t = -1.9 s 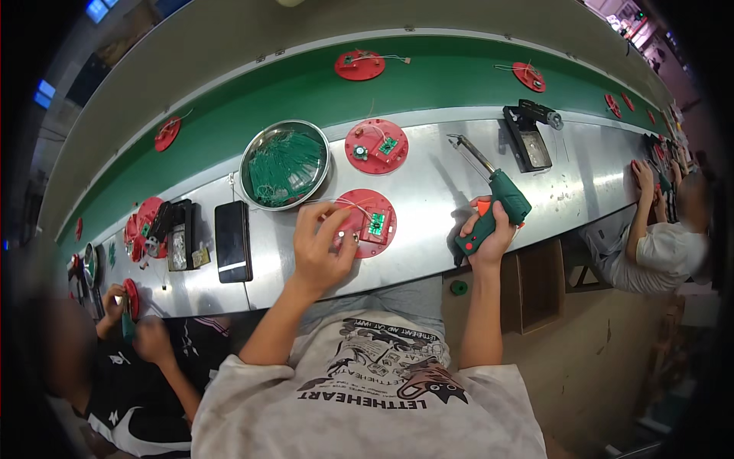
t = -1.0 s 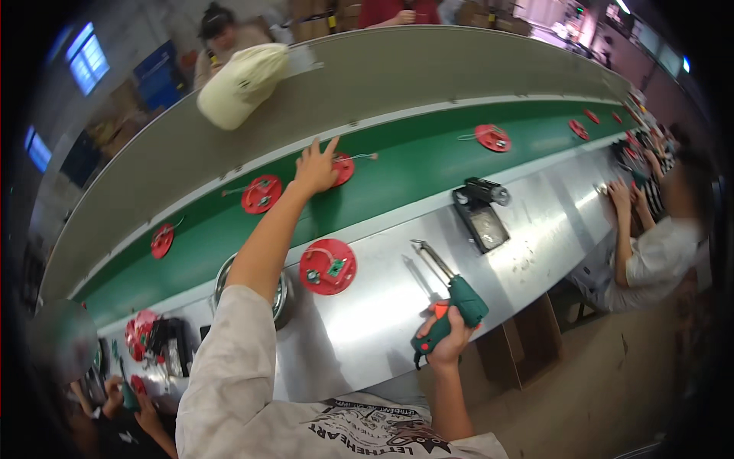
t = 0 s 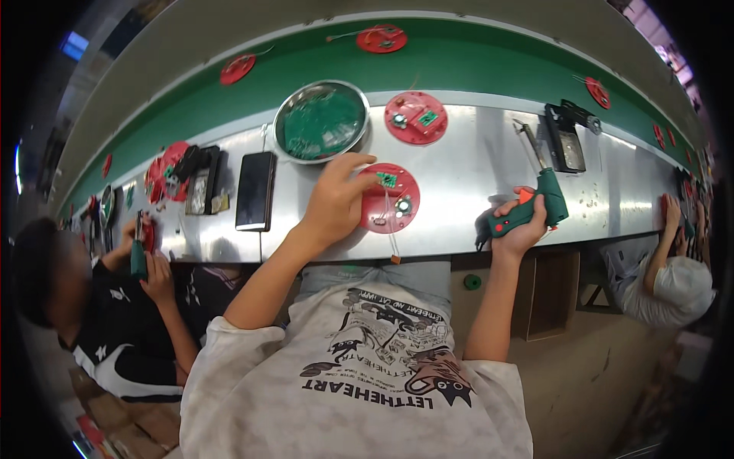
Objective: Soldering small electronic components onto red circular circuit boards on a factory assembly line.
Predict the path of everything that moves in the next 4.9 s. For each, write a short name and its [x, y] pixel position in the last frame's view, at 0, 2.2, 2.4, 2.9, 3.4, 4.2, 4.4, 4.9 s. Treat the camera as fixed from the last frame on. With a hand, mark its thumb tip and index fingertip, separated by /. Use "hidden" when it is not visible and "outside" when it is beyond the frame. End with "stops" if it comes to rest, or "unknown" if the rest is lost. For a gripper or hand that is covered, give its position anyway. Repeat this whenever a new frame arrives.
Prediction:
green soldering gun: [547, 197] [546, 193] [546, 193] [472, 237] [459, 237] [470, 235] [480, 234] [479, 237]
red circular circuit board: [385, 197] [366, 188] stops
left hand: [368, 191]/[379, 184] [345, 115]/[348, 110] [342, 113]/[346, 109] [364, 190]/[363, 185] [366, 191]/[367, 186] stops
right hand: [543, 197]/[522, 188] [541, 195]/[520, 187] [541, 194]/[519, 186] [453, 252]/[454, 224] [441, 255]/[439, 233] [453, 251]/[450, 231] [462, 248]/[460, 227] [459, 250]/[459, 225]

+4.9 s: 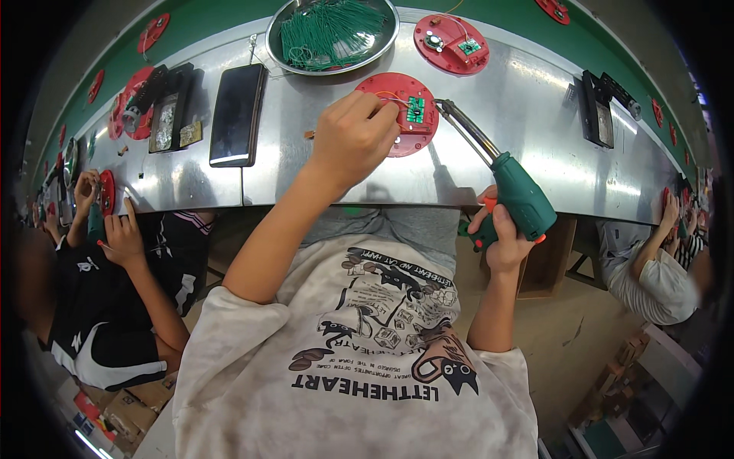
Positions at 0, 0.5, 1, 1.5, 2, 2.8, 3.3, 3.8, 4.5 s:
green soldering gun: [521, 195] [512, 197] [500, 194] [513, 192] [505, 193] [577, 178] [572, 194] [578, 196] [583, 188]
red circular circuit board: [397, 114] [397, 114] [397, 114] [397, 114] [397, 114] [443, 75] outside stops
red circular circuit board: outside outside outside outside outside outside outside [526, 64] [407, 116]
left hand: [391, 121]/[389, 116] [375, 106]/[380, 88] [393, 117]/[396, 109] [393, 119]/[398, 111] [391, 119]/[396, 111] [421, 100]/[431, 57] outside [482, 48]/[498, 49] [411, 113]/[409, 100]
right hand: [497, 207]/[497, 177] [488, 209]/[491, 177] [476, 209]/[477, 182] [491, 207]/[490, 179] [483, 206]/[481, 180] [568, 178]/[552, 165] [562, 190]/[551, 176] [568, 192]/[558, 176] [576, 184]/[556, 170]

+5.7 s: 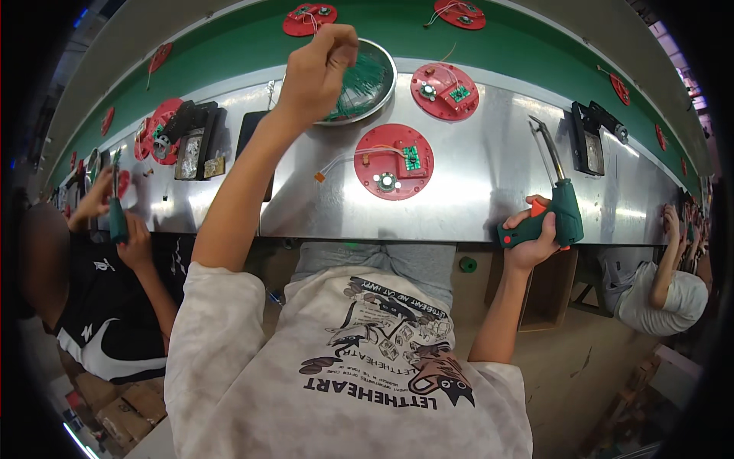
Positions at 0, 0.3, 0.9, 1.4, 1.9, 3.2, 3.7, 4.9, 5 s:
green soldering gun: [564, 212] [514, 225] [494, 222] [517, 219] [497, 219] [516, 207] [520, 210] [501, 217] [505, 217]
thin green wire: [347, 67] [392, 155] hidden hidden hidden hidden hidden hidden hidden
left hand: [351, 46]/[353, 42] [389, 160]/[393, 149] [394, 167]/[394, 161] [395, 167]/[395, 162] [395, 167]/[395, 160] [391, 169]/[393, 163] [388, 165]/[391, 156] [394, 170]/[399, 162] [394, 170]/[399, 162]
right hand: [555, 213]/[538, 198] [497, 237]/[499, 205] [475, 239]/[472, 215] [495, 234]/[493, 205] [479, 235]/[478, 207] [503, 219]/[498, 193] [505, 221]/[502, 194] [483, 233]/[480, 211] [486, 233]/[483, 211]

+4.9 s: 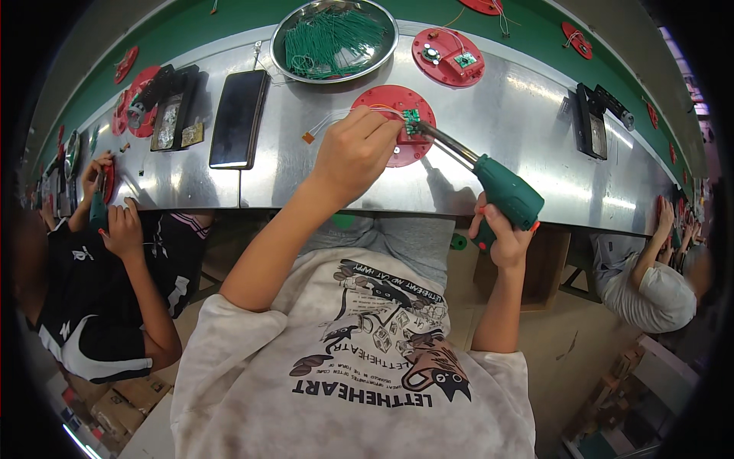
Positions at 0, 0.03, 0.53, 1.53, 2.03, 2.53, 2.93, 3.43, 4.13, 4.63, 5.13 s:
green soldering gun: [507, 192] [512, 191] [553, 185] [587, 205] [579, 218] [587, 215] [588, 209] [588, 207] [587, 198] [536, 199] [507, 198]
red circular circuit board: [395, 126] [395, 126] [395, 126] [461, 133] outside stops
red circular circuit board: [482, 5] [482, 5] [482, 5] [482, 5] [482, 5] [552, 43] [421, 142] [394, 138] stops
thin green wire: hidden hidden hidden hidden hidden hidden hidden hidden [339, 21] [398, 122] hidden
left hand: [393, 135]/[398, 126] [392, 135]/[398, 126] [389, 137]/[399, 126] [445, 144]/[459, 103] [532, 23]/[522, 1] [521, 44]/[517, 26] [407, 125]/[411, 113] [343, 38]/[344, 35] [342, 19]/[339, 12] [391, 130]/[392, 119] [392, 136]/[392, 128]
right hand: [488, 208]/[484, 184] [491, 208]/[487, 184] [536, 194]/[529, 173] [579, 204]/[562, 190] [573, 213]/[558, 195] [582, 209]/[564, 192] [584, 204]/[564, 188] [583, 202]/[564, 188] [577, 195]/[563, 184] [515, 212]/[516, 176] [486, 215]/[485, 183]

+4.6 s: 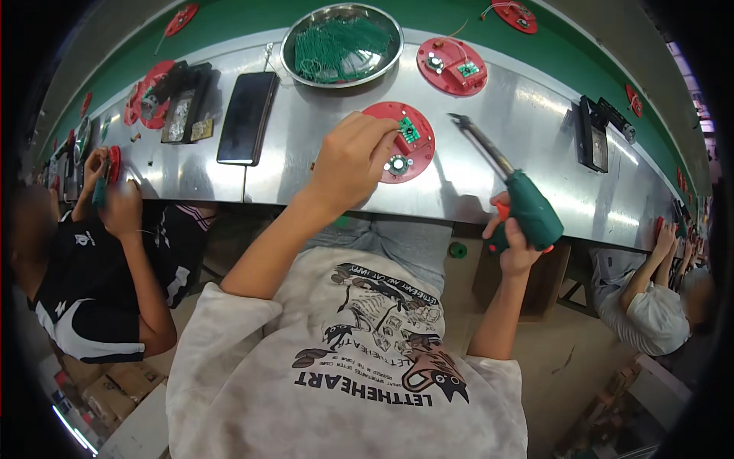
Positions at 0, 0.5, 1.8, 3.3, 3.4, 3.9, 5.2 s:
green soldering gun: [531, 209] [502, 207] [507, 206] [542, 190] [549, 190] [549, 190] [570, 234]
left hand: [392, 136]/[394, 126] [394, 142]/[394, 134] [394, 144]/[395, 136] [393, 148]/[397, 139] [392, 149]/[396, 141] [394, 146]/[397, 140] [531, 26]/[521, 7]
right hand: [510, 221]/[513, 186] [481, 222]/[481, 191] [487, 220]/[486, 187] [525, 197]/[520, 170] [535, 196]/[527, 171] [536, 196]/[522, 179] [563, 230]/[551, 213]

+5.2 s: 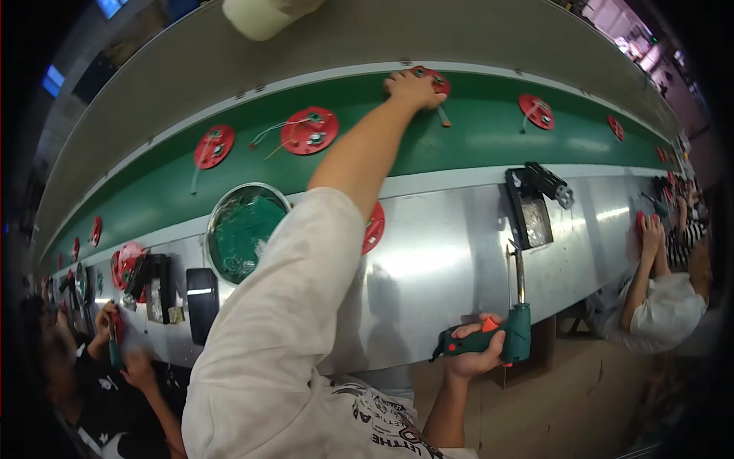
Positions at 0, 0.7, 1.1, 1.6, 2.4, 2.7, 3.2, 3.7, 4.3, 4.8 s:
green soldering gun: [516, 332] [520, 318] [520, 317] [511, 314] [431, 350] [433, 346] [433, 346] [446, 342] [434, 343] [444, 342]
red circular circuit board: [428, 85] [342, 315] [312, 333] stops
thin green wire: hidden hidden hidden [251, 230] [321, 319] hidden hidden hidden hidden hidden
left hand: [441, 99]/[426, 80] [356, 302]/[357, 289] [258, 215]/[257, 207] [248, 230]/[247, 224] [318, 328]/[315, 328] stops
right hand: [506, 332]/[493, 316] [511, 316]/[490, 305] [509, 315]/[491, 305] [498, 317]/[486, 302] [417, 368]/[409, 342] [419, 365]/[412, 339] [419, 364]/[412, 339] [430, 362]/[424, 330] [420, 362]/[413, 335] [426, 360]/[420, 329]

